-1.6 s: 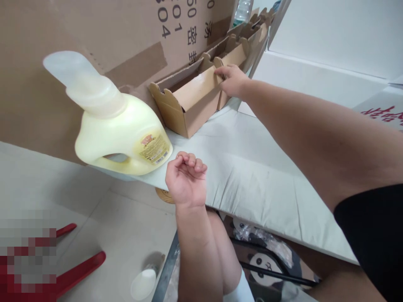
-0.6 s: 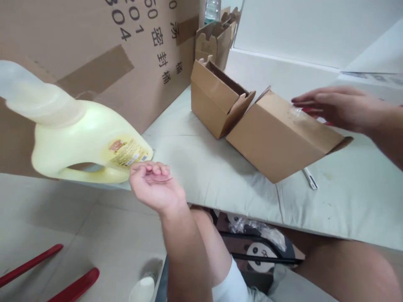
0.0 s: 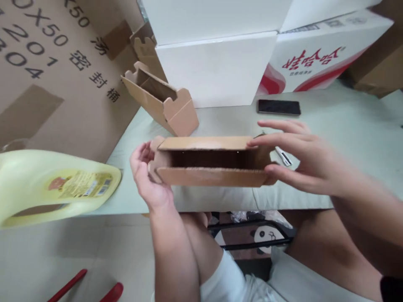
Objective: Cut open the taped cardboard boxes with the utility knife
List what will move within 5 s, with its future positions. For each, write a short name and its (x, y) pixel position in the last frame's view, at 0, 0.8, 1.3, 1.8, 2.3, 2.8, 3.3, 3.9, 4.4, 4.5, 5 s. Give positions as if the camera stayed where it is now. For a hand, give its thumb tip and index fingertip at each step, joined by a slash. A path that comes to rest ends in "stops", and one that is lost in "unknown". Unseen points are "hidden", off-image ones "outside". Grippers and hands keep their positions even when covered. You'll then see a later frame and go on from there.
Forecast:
small brown cardboard box: (213, 162) (261, 156) (262, 156) (269, 151) (258, 147) (258, 150) (240, 132) (260, 137) (254, 139) (253, 140) (265, 141)
silver utility knife: (283, 157) (283, 157) (283, 157) (283, 157) (283, 157) (283, 157) (283, 157) (283, 157) (283, 157) (283, 157) (298, 117)
left hand: (140, 162)/(144, 148) (186, 158)/(200, 134) (203, 152)/(218, 141) (215, 174)/(219, 135) (226, 162)/(216, 138) (221, 154)/(221, 148) unknown
right hand: (259, 167)/(242, 150) (295, 176)/(291, 151) (293, 180)/(291, 138) (313, 154)/(314, 125) (290, 157)/(307, 122) (302, 145)/(285, 139) (303, 144)/(272, 126) (303, 144)/(281, 132) (285, 144)/(272, 132) (281, 144)/(279, 135) (293, 132)/(292, 125)

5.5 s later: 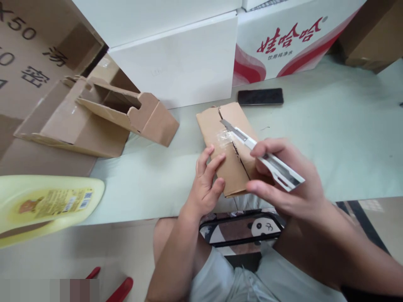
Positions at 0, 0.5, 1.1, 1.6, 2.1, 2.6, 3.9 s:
small brown cardboard box: (227, 148) (228, 147) (228, 147) (230, 148) (222, 147) (207, 137) (205, 146)
silver utility knife: (264, 155) (259, 157) (258, 158) (278, 170) (321, 133) (247, 130) hidden
left hand: (221, 182)/(224, 155) (220, 180)/(224, 155) (221, 179)/(225, 155) (221, 179)/(225, 154) (203, 170)/(204, 153) (184, 157)/(182, 151) (161, 169)/(167, 182)
right hand: (243, 183)/(251, 162) (249, 160)/(243, 156) (251, 161)/(246, 158) (261, 165)/(255, 169) (298, 140)/(298, 130) (245, 152)/(241, 147) (243, 163)/(246, 169)

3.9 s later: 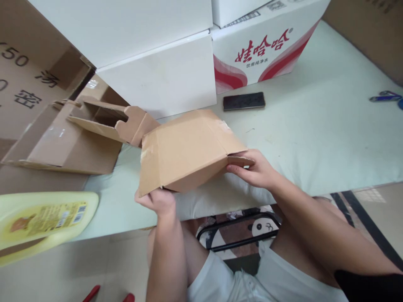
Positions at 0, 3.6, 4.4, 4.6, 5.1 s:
small brown cardboard box: (189, 153) (195, 179) (202, 168) (202, 167) (203, 165)
right hand: (225, 166)/(230, 171) (233, 167)/(227, 143) (235, 156)/(231, 149) (235, 160)/(228, 153) (236, 157)/(228, 149)

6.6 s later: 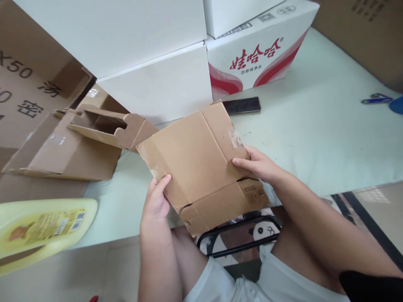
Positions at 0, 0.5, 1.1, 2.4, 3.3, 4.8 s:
small brown cardboard box: (201, 169) (200, 167) (193, 163) (181, 153) (177, 104) (142, 133)
left hand: (172, 173)/(169, 167) (174, 178)/(173, 172) (167, 172)/(163, 167) (160, 171)/(156, 165) (164, 169)/(168, 169) (121, 185)/(130, 201)
right hand: (231, 160)/(224, 153) (233, 156)/(227, 150) (234, 152)/(228, 150) (234, 152)/(231, 152) (231, 161)/(231, 160) unknown

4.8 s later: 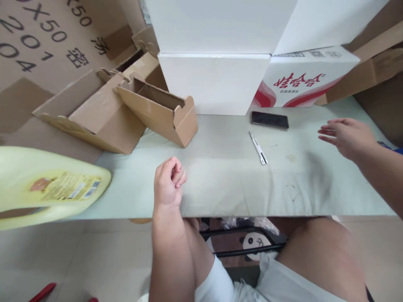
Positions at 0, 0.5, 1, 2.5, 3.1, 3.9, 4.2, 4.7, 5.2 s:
narrow brown cardboard box with notched flaps: (161, 111) (161, 111) (151, 116) (151, 143) (185, 151) (215, 153) (246, 147) (244, 150) (241, 151)
wider brown cardboard box with open flaps: (94, 113) (94, 113) (94, 113) (112, 114) (164, 102) (178, 103) stops
left hand: (180, 156)/(177, 175) (124, 166)/(132, 187) (99, 175)/(112, 194) (85, 190)/(90, 205) (117, 176)/(122, 181) (158, 160)/(167, 161) (200, 161)/(199, 143) (194, 152)/(197, 158) (197, 164)/(189, 151)

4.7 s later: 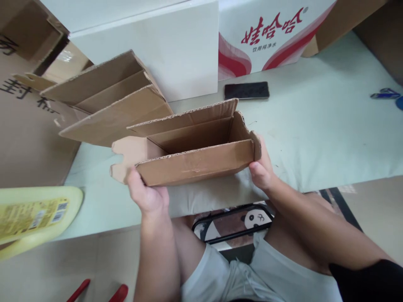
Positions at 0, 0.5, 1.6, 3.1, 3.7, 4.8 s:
left hand: (129, 164)/(143, 167) (124, 183)/(127, 162) (124, 188)/(132, 163) (120, 186)/(135, 162) (118, 181)/(133, 162) (120, 180)/(133, 167)

